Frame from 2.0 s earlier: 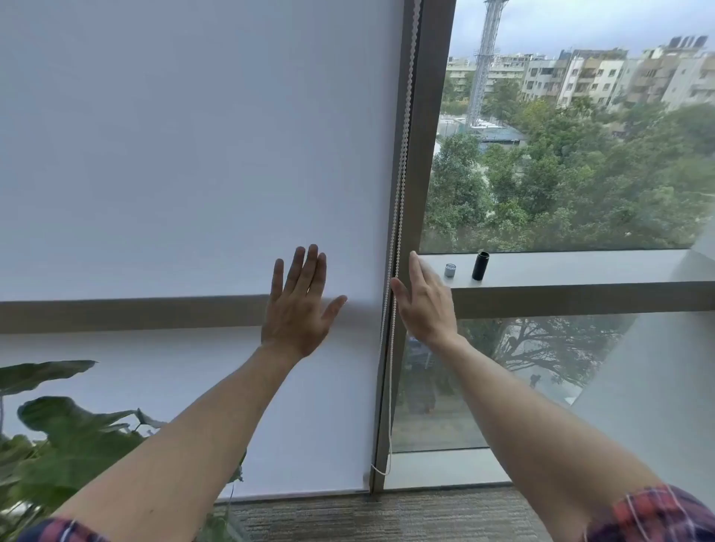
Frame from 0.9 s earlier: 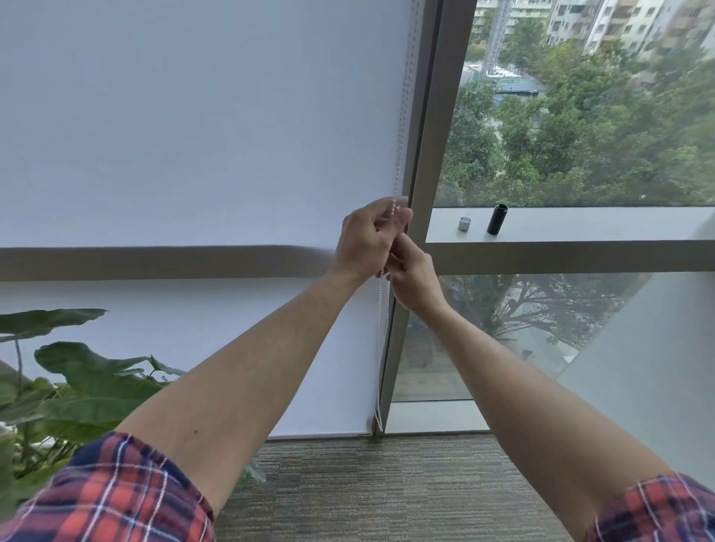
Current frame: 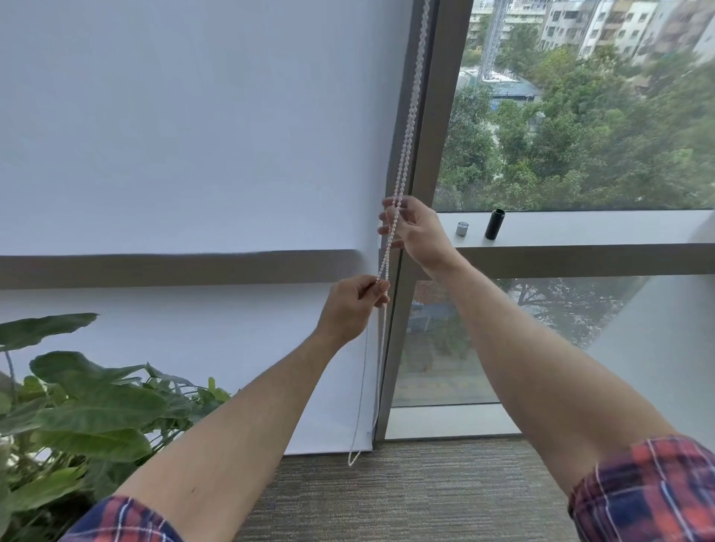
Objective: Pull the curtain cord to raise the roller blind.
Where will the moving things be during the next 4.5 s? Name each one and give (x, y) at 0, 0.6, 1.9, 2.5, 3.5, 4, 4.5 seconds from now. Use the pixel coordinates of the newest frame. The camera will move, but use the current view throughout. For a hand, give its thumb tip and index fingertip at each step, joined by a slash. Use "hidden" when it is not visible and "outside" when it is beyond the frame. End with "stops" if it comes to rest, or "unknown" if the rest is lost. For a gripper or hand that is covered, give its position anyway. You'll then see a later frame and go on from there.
left hand: (384, 281)/(387, 294) (375, 249)/(364, 254) (412, 267)/(412, 273) (396, 267)/(404, 284) (389, 272)/(399, 304) (387, 163)/(415, 171) (391, 194)/(402, 219)
right hand: (387, 213)/(383, 211) (393, 253)/(388, 268) (395, 335)/(389, 348) (388, 339)/(380, 329) (402, 201)/(396, 235) (388, 272)/(385, 300) (390, 282)/(378, 316)

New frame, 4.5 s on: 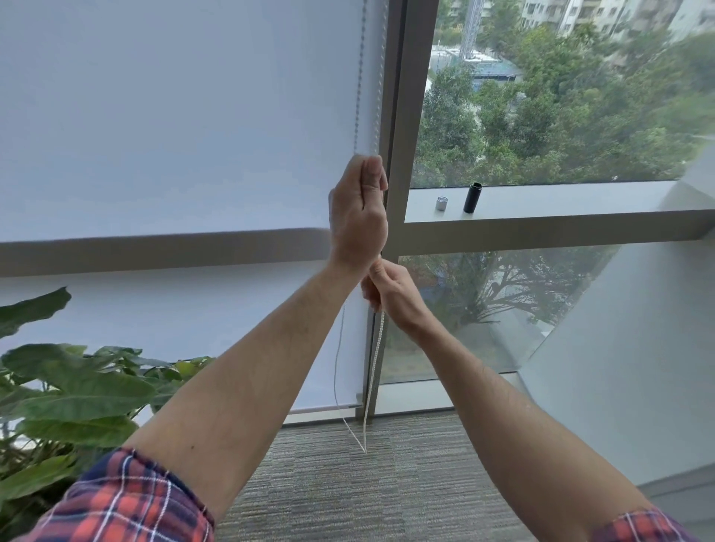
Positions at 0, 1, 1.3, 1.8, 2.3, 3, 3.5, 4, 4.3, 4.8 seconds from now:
white beaded cord loop: (372, 229) (376, 226) (378, 226) (384, 242) (376, 198) (383, 210) (379, 218) (381, 216) (379, 209) (375, 209)
white roller blind: (184, 204) (178, 201) (179, 200) (181, 195) (170, 186) (177, 184) (174, 173) (176, 176) (169, 167) (168, 161)
left hand: (367, 163)/(378, 187) (380, 259)/(391, 282) (350, 189)/(380, 206) (389, 130)/(402, 167) (377, 203)/(394, 223) (384, 245)/(390, 265) (346, 192)/(374, 194) (386, 148)/(404, 172) (374, 179)/(386, 200) (372, 227)/(381, 245)
right hand: (371, 252)/(360, 285) (383, 163)/(368, 202) (379, 185)/(357, 212) (378, 247)/(373, 277) (395, 163)/(362, 186) (389, 128)/(376, 172) (374, 218)/(361, 255) (364, 248)/(359, 275) (391, 236)/(364, 254) (390, 75)/(366, 97)

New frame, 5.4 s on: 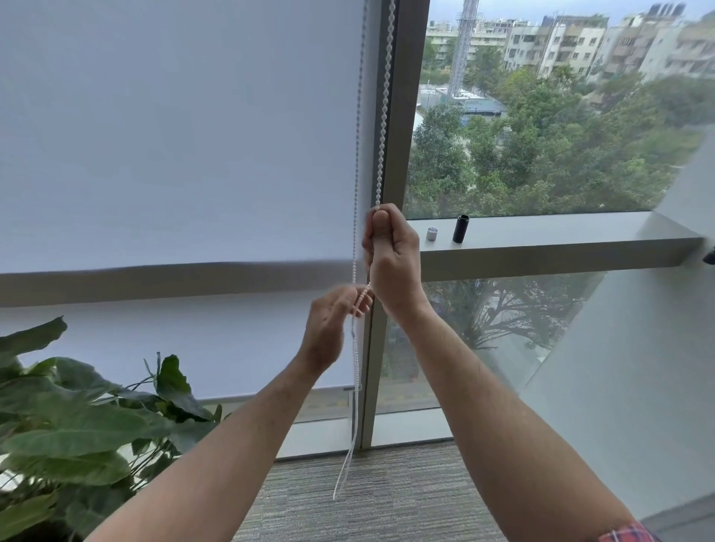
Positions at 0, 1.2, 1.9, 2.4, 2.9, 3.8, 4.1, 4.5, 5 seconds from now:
white beaded cord loop: (374, 246) (365, 236) (370, 272) (374, 233) (380, 234) (376, 241) (371, 257) (384, 226) (369, 233)
white roller blind: (184, 199) (168, 175) (166, 180) (159, 170) (159, 165) (156, 142) (165, 143) (167, 136) (168, 119)
left hand: (354, 286)/(374, 296) (357, 210)/(368, 229) (368, 297)/(376, 315) (351, 187)/(376, 181) (385, 150)/(406, 162) (375, 270)/(381, 283) (375, 294)/(381, 309) (353, 281)/(377, 281) (371, 163)/(388, 190)
right hand: (377, 209)/(367, 234) (410, 210)/(378, 218) (382, 170)/(368, 199) (373, 216)/(356, 228) (382, 240)/(373, 266) (388, 182)/(363, 195) (371, 165)/(356, 191) (381, 197)/(369, 222) (357, 263)/(351, 288)

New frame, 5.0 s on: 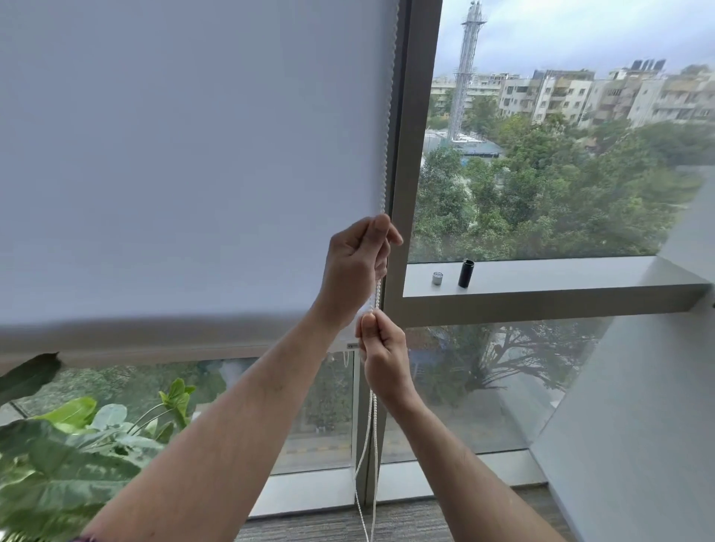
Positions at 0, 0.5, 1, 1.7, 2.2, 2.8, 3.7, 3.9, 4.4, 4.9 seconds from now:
white beaded cord loop: (378, 285) (378, 274) (384, 286) (378, 268) (383, 258) (378, 228) (379, 217) (378, 220) (372, 171) (380, 175)
white roller blind: (191, 181) (198, 177) (199, 170) (188, 135) (191, 115) (164, 72) (165, 25) (157, 6) outside outside
left hand: (380, 220)/(396, 245) (378, 267)/(390, 287) (389, 317)/(397, 340) (375, 171)/(395, 177) (376, 226)/(389, 244) (371, 268)/(383, 286) (371, 108)/(389, 127) (386, 127)/(400, 148) (372, 177)/(386, 183) (383, 225)/(391, 239)
right hand: (365, 313)/(359, 339) (413, 248)/(382, 265) (389, 199)/(375, 219) (374, 277)/(367, 304) (385, 289)/(356, 310) (390, 83)/(357, 99) (374, 233)/(363, 264) (371, 250)/(361, 279) (388, 175)/(363, 189) (399, 21)/(362, 36)

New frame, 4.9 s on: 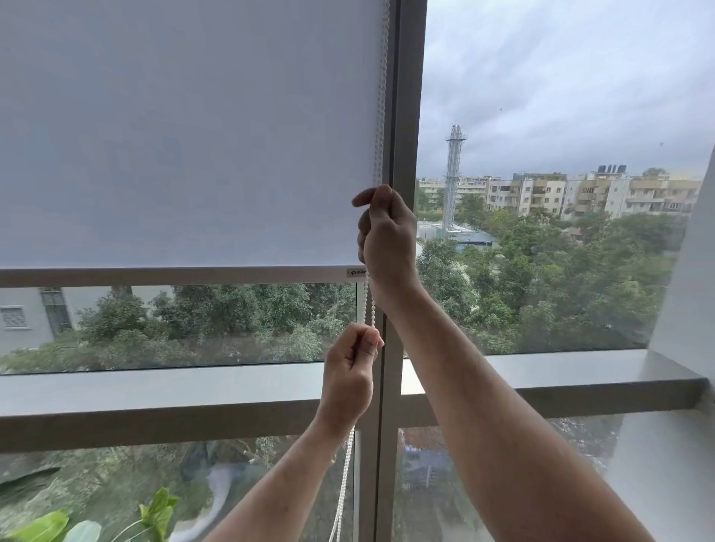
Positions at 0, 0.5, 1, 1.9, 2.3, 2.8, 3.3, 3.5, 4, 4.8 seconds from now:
white beaded cord loop: (370, 296) (363, 245) (375, 203) (378, 192) (391, 138) (395, 150) (393, 104) (383, 95) (413, 46) (390, 22)
white roller blind: (190, 142) (176, 86) (161, 19) outside outside outside outside outside outside outside
left hand: (374, 334)/(381, 348) (337, 212)/(359, 209) (366, 152)/(386, 178) (375, 247)/(389, 272) (315, 166)/(350, 185) outside/(426, 30) (384, 128)/(409, 161) (375, 136)/(401, 167) (374, 139)/(395, 196) outside
right hand: (379, 194)/(353, 205) (357, 257)/(338, 275) (369, 272)/(350, 306) (383, 33)/(355, 30) (391, 91)/(373, 116) (378, 182)/(370, 213) outside/(389, 1) outside (408, 7)/(386, 12) (370, 147)/(353, 182)

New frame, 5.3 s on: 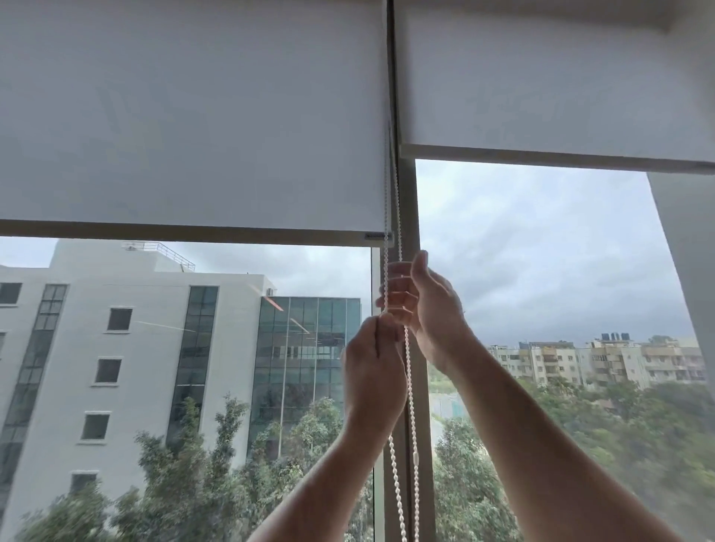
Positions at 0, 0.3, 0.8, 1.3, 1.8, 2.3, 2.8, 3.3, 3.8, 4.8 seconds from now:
white beaded cord loop: (388, 307) (392, 307) (389, 282) (388, 282) (391, 245) (396, 240) (392, 234) (387, 227) (393, 222) (395, 207)
white roller blind: (193, 121) (195, 112) (198, 120) (195, 96) (198, 73) (187, 70) (172, 34) (186, 34) (191, 29) outside
left hand: (383, 317)/(404, 345) (387, 358)/(406, 388) (345, 287)/(373, 306) (385, 206)/(404, 227) (390, 242)/(412, 271) (387, 241)/(404, 275) (363, 272)/(383, 318) (384, 160)/(397, 174) (383, 222)/(408, 230) (358, 193)/(376, 214)
right hand: (416, 254)/(382, 275) (392, 219)/(366, 230) (385, 247)/(371, 267) (383, 305)/(373, 333) (419, 209)/(390, 225) (392, 181)/(368, 170) (400, 210)/(376, 199) (384, 245)/(372, 260) (416, 198)/(386, 226) (392, 214)/(375, 228)

